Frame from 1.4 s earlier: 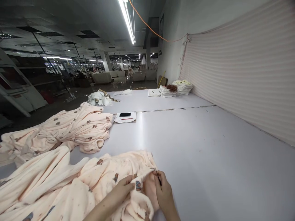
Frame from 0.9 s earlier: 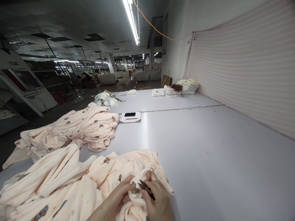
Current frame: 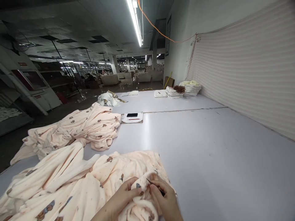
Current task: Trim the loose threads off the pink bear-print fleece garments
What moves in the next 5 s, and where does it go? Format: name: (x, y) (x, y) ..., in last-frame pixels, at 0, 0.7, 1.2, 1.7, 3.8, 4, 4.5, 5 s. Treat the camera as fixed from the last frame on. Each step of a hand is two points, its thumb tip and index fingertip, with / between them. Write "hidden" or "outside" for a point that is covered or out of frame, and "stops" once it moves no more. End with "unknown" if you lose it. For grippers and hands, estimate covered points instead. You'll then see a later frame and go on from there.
black thread snips: (156, 187) (153, 188) (151, 203) (148, 189) (168, 171) (170, 185) (161, 196) (157, 187)
pink bear-print fleece garment: (124, 182) (125, 183) (126, 183) (124, 185) (125, 189) (127, 187) (128, 189) (127, 191)
left hand: (144, 189)/(144, 186) (143, 189)/(143, 186) (130, 181)/(131, 180) (134, 190)/(135, 184) unknown
right hand: (151, 185)/(149, 183) (150, 186)/(147, 186) (152, 201)/(151, 202) (143, 190)/(141, 187) (165, 169)/(165, 171) (161, 186)/(161, 178) (154, 195)/(154, 194) (148, 190)/(149, 189)

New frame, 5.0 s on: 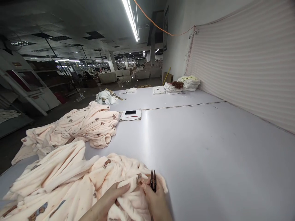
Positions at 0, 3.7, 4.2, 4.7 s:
black thread snips: (153, 181) (157, 160) (148, 186) (175, 191)
pink bear-print fleece garment: (124, 185) (85, 192) (110, 193) (129, 185)
right hand: (145, 183)/(145, 183) (149, 160)/(150, 163) (146, 188)/(146, 190) (177, 196)/(172, 186)

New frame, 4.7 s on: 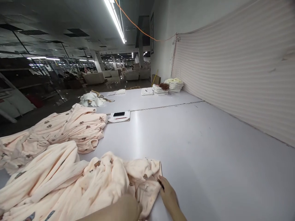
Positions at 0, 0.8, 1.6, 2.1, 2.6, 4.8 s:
black thread snips: (160, 183) (153, 182) (150, 184) (159, 174) (153, 180) (151, 181)
pink bear-print fleece garment: (115, 184) (118, 180) (117, 181) (117, 179) (117, 180) (112, 177)
left hand: (140, 188)/(141, 185) (146, 180)/(146, 174) (146, 182)/(147, 175) unknown
right hand: (161, 188)/(157, 179) (153, 181)/(149, 177) (150, 184)/(147, 175) (154, 172)/(152, 173) (149, 177)/(146, 171) (148, 182)/(147, 176)

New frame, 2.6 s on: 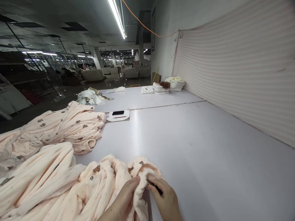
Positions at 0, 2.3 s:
right hand: (151, 184)/(148, 177) (150, 190)/(149, 183)

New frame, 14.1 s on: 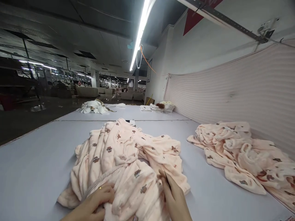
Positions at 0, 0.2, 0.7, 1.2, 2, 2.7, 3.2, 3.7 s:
black thread snips: (167, 180) (157, 168) (151, 171) (155, 175) (159, 167) (153, 183) (166, 177) (171, 183)
pink bear-print fleece garment: (134, 193) (136, 188) (133, 184) (134, 183) (132, 185) (132, 186) (135, 185) (143, 190)
left hand: (104, 214)/(112, 218) (119, 193)/(126, 191) (143, 172)/(144, 171) (143, 172)/(144, 170) (145, 176)/(146, 175) (132, 182)/(135, 189) (129, 166)/(129, 169) (143, 166)/(144, 169)
right hand: (160, 178)/(157, 171) (151, 168)/(148, 160) (150, 173)/(148, 167) (151, 172)/(148, 171) (152, 170)/(153, 159) (152, 184)/(149, 178) (161, 173)/(158, 176) (167, 180)/(165, 178)

